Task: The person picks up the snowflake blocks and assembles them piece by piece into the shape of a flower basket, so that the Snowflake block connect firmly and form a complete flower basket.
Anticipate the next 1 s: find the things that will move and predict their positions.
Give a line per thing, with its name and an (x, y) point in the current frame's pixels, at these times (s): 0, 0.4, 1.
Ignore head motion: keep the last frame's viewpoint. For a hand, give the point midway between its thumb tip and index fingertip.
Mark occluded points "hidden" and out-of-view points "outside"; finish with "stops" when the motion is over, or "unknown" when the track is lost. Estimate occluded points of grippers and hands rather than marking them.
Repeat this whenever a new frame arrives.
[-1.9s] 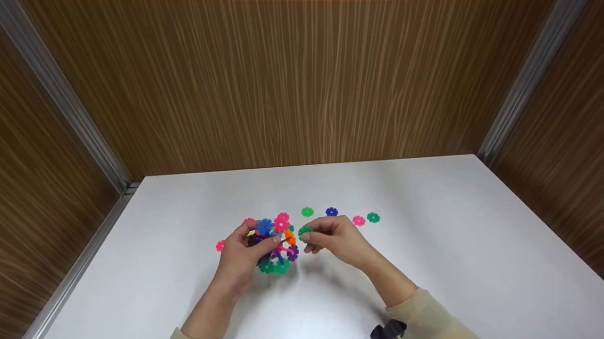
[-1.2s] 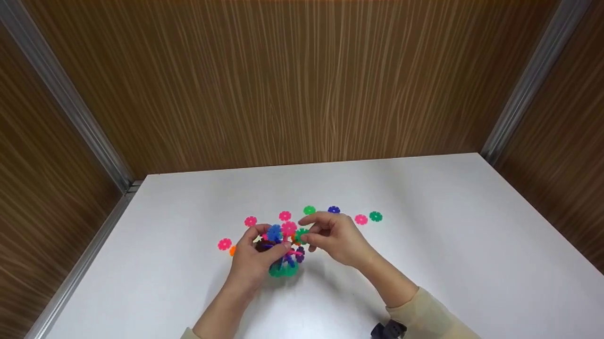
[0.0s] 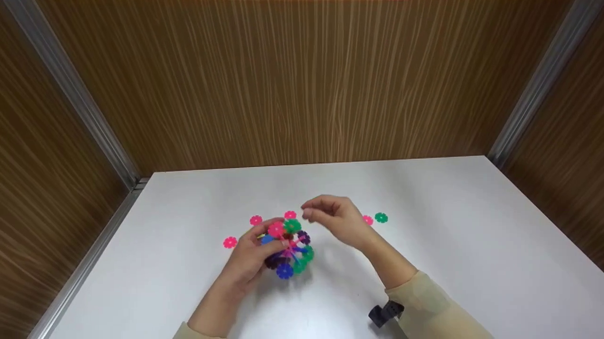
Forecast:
multicolored snowflake block basket: (288, 249) (255, 229) (263, 233)
green snowflake block: (293, 226) (255, 204) (264, 209)
green snowflake block: hidden (294, 227) (302, 240)
left hand: (290, 226) (258, 209) (267, 215)
right hand: (308, 212) (299, 222) (305, 234)

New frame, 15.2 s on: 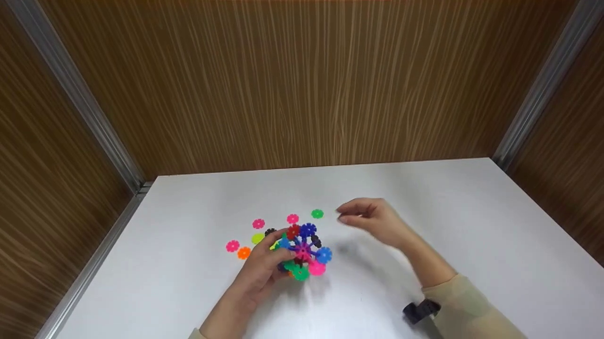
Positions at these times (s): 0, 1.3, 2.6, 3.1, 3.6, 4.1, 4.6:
multicolored snowflake block basket: (302, 251) (304, 251) (308, 257) (309, 257) (325, 258) (340, 262) (356, 247)
light blue snowflake block: (285, 242) (286, 243) (293, 247) (292, 246) (305, 252) (321, 258) (338, 242)
red snowflake block: (293, 231) (293, 231) (302, 237) (301, 237) (311, 240) (324, 246) (342, 230)
dark blue snowflake block: (308, 230) (308, 229) (315, 237) (315, 235) (325, 237) (337, 241) (355, 227)
pink snowflake block: hidden (339, 237) (323, 243) (324, 243) (338, 242) (349, 244) (367, 231)
left hand: (299, 238) (300, 239) (308, 241) (308, 240) (310, 244) (329, 252) (345, 238)
right hand: (344, 215) (342, 234) (331, 240) (331, 240) (346, 233) (362, 245) (377, 235)

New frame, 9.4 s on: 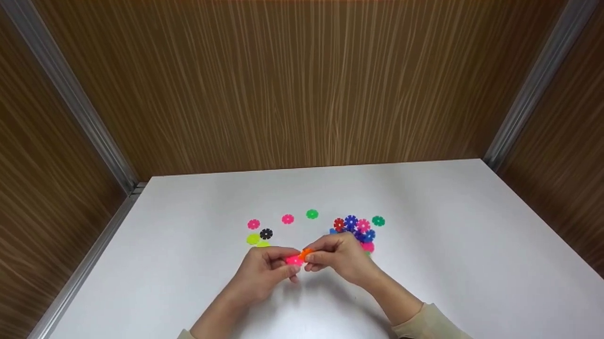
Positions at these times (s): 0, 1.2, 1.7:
pink snowflake block: (294, 261) (247, 230) (256, 236)
orange snowflake block: (306, 254) (261, 228) (270, 233)
yellow snowflake block: (263, 244) (267, 254) (294, 268)
left hand: (307, 258) (259, 226) (269, 233)
right hand: (310, 252) (270, 249) (293, 271)

